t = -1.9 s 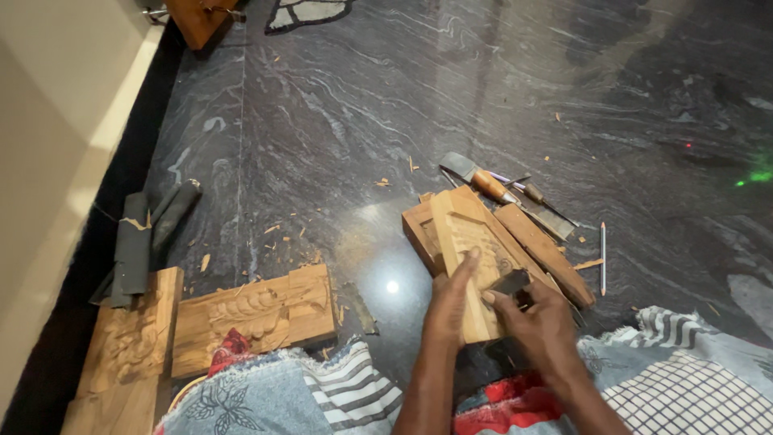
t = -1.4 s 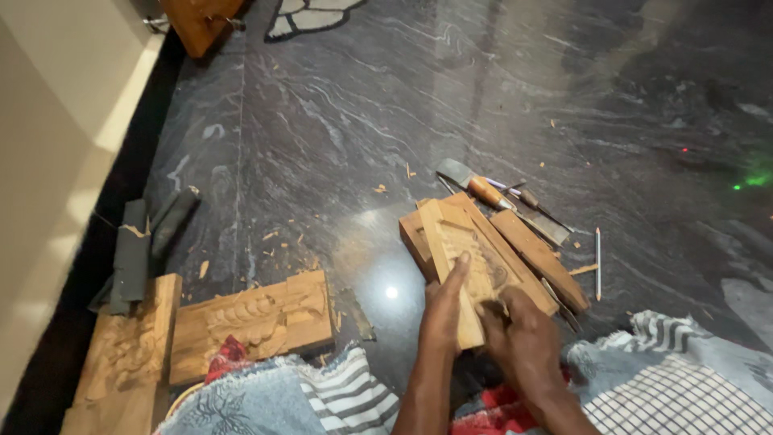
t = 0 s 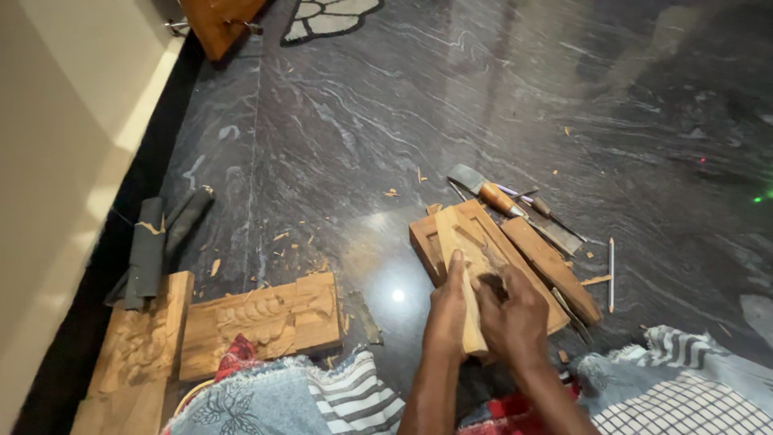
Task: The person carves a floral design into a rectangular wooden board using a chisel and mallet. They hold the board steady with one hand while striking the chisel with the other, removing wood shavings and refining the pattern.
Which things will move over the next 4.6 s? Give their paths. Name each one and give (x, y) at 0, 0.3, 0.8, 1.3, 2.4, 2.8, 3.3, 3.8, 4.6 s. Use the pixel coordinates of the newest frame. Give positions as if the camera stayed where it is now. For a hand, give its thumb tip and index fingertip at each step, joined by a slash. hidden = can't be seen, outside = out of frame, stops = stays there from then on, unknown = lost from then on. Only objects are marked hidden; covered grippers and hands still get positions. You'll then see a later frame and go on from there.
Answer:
small pale carved wooden block: (472, 279) (468, 282) (490, 295) (422, 292) (408, 276) (403, 279) (410, 275) (403, 281) (417, 290)
folded dark sandpaper piece: (490, 284) (486, 282) (532, 297) (479, 302) (426, 271) (422, 272) (438, 285) (418, 270) (471, 272)
left hand: (458, 256)/(479, 272) (457, 258)/(482, 275) (500, 334)/(494, 292) (437, 336)/(424, 295) (436, 305)/(419, 297) (439, 309)/(422, 301) (430, 313)/(417, 302) (439, 311)/(418, 304) (432, 315)/(423, 301)
right hand: (481, 285)/(498, 290) (482, 286)/(494, 289) (513, 297)/(517, 312) (467, 306)/(466, 317) (417, 282)/(430, 277) (421, 286)/(429, 277) (416, 283)/(422, 277) (416, 281)/(423, 277) (450, 281)/(455, 289)

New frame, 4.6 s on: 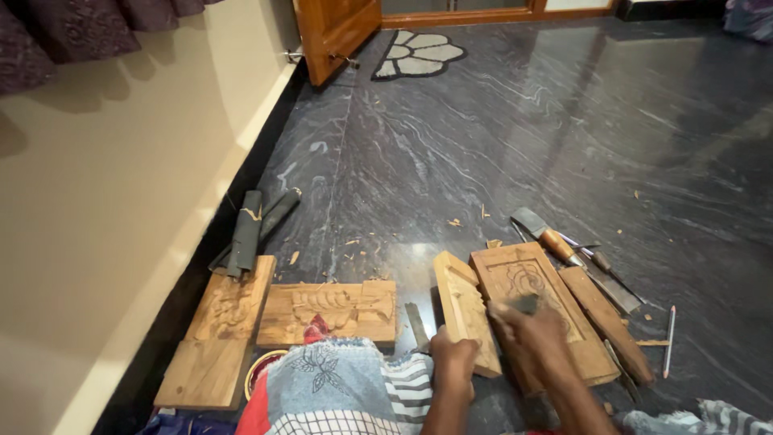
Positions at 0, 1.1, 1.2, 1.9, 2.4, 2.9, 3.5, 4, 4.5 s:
small pale carved wooden block: (466, 313) (521, 328) (521, 329) (492, 349) (485, 326) (480, 326) (486, 327) (475, 324) (481, 323)
folded dark sandpaper piece: (522, 304) (583, 296) (571, 291) (571, 345) (501, 306) (486, 301) (508, 287) (480, 295) (489, 293)
brown wooden panel with framed carving: (540, 312) (540, 312) (522, 308) (500, 343) (485, 329) stops
left hand: (478, 339)/(470, 324) (503, 348)/(493, 359) (501, 349)/(493, 368) (489, 371)/(441, 356) (517, 388)/(445, 333) (521, 379)/(449, 332) (516, 381)/(450, 331) (514, 382)/(448, 331) (518, 391)/(450, 335)
right hand: (500, 310)/(504, 319) (563, 298)/(573, 294) (560, 296)/(574, 291) (558, 340)/(556, 354) (489, 314)/(498, 325) (480, 315)/(497, 312) (490, 297)/(497, 297) (481, 304)/(492, 291) (484, 303)/(495, 293)

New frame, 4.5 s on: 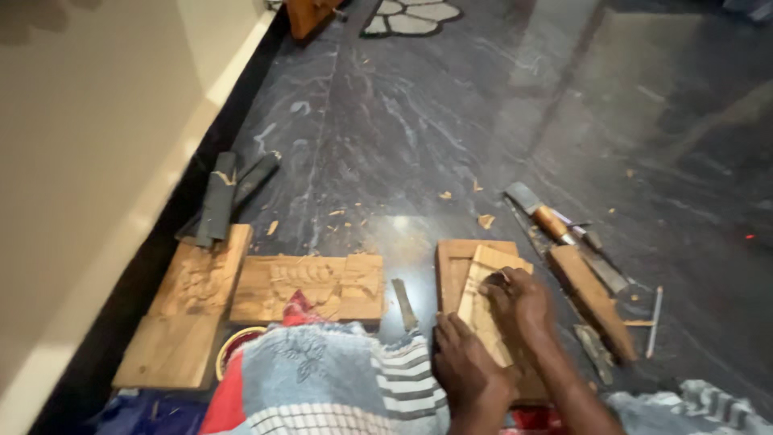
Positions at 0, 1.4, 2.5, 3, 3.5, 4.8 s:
small pale carved wooden block: (486, 311) (513, 328) (515, 332) (517, 333) (512, 334) (512, 329)
folded dark sandpaper piece: (495, 280) (518, 317) (513, 312) (537, 296) (516, 305) (514, 305)
left hand: (522, 381)/(453, 321) (500, 385)/(472, 318) (498, 380)/(477, 311) stops
right hand: (490, 290)/(501, 280) (512, 316)/(519, 315) (508, 310)/(515, 306) (523, 309)/(531, 313) (510, 315)/(524, 327) (513, 306)/(522, 315)

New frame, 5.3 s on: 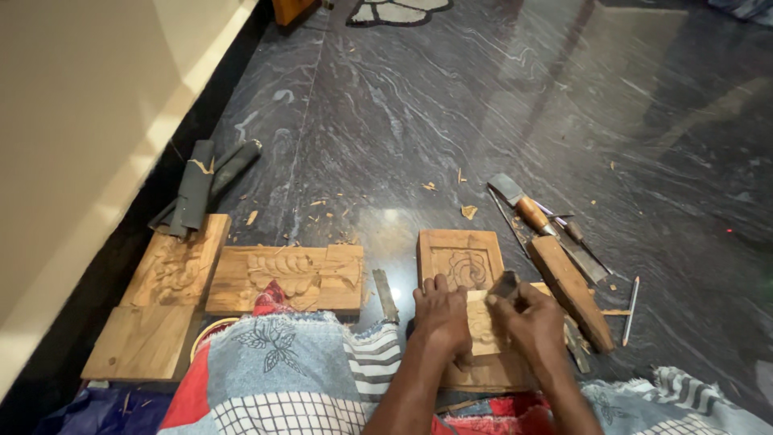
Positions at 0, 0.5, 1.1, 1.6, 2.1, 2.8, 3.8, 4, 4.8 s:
folded dark sandpaper piece: (504, 286) (493, 301) (529, 279) (489, 290) (501, 294) (494, 293) (502, 299) (502, 302) (521, 291)
right hand: (492, 299)/(500, 309) (487, 305)/(496, 307) (516, 293)/(523, 303) (488, 297)/(495, 294) (490, 306)/(503, 316) (490, 301)/(500, 304) (499, 304)/(508, 305) (495, 306)/(502, 310) (505, 300)/(509, 302)

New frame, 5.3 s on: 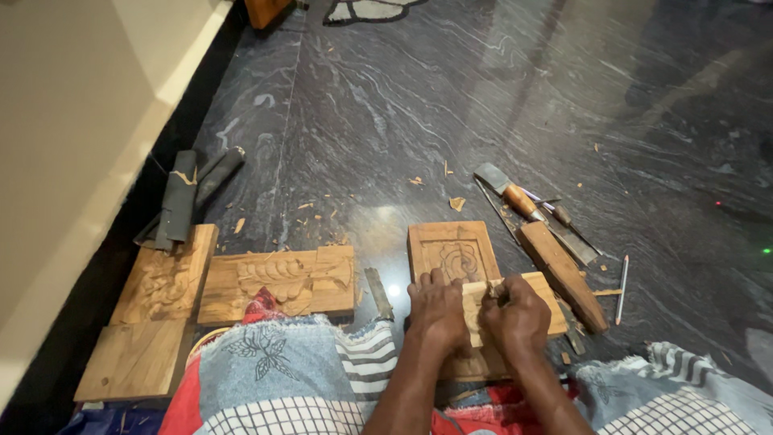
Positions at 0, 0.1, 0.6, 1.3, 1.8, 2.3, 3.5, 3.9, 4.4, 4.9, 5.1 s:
small pale carved wooden block: (488, 312) (491, 314) (492, 314) (488, 315) (483, 314) (482, 312) (484, 322) (475, 311) stops
folded dark sandpaper piece: (496, 291) (498, 299) (497, 301) (510, 287) (495, 290) (486, 290) (526, 289) (492, 284) (485, 279) stops
left hand: (468, 353)/(458, 289) (468, 356)/(454, 291) (469, 357)/(457, 290) (465, 355)/(463, 282) (468, 346)/(464, 280) (470, 344)/(465, 280) (436, 329)/(455, 262) (457, 267)/(448, 255) stops
right hand: (489, 297)/(501, 297) (486, 299)/(499, 303) (487, 302)/(499, 304) (494, 298)/(499, 304) (490, 303)/(499, 300) (491, 295)/(498, 288) (508, 297)/(506, 301) (482, 295)/(486, 304) (480, 292)/(487, 295) stops

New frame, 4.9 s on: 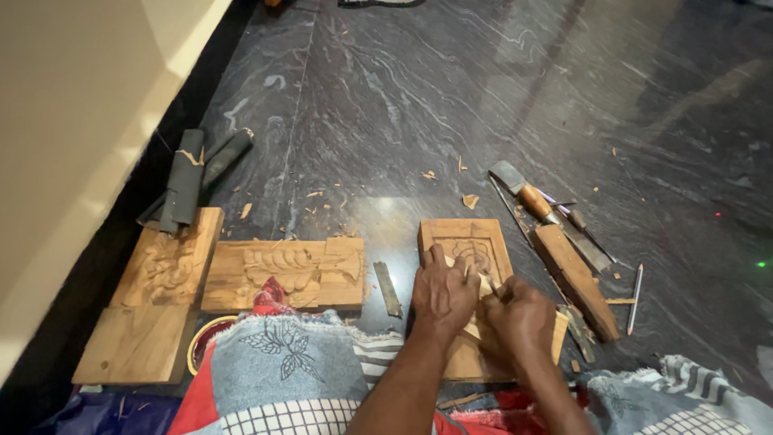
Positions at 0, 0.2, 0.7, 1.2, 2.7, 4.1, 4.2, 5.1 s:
folded dark sandpaper piece: (496, 289) (499, 290) (500, 285) (497, 286) (505, 306) (507, 292) (505, 303) (506, 269)
right hand: (492, 298)/(504, 300) (492, 299)/(504, 301) (492, 294)/(508, 299) (489, 294)/(503, 298) (495, 304)/(506, 308) (497, 302)/(513, 305) (492, 307)/(504, 314) (504, 284)/(507, 292)

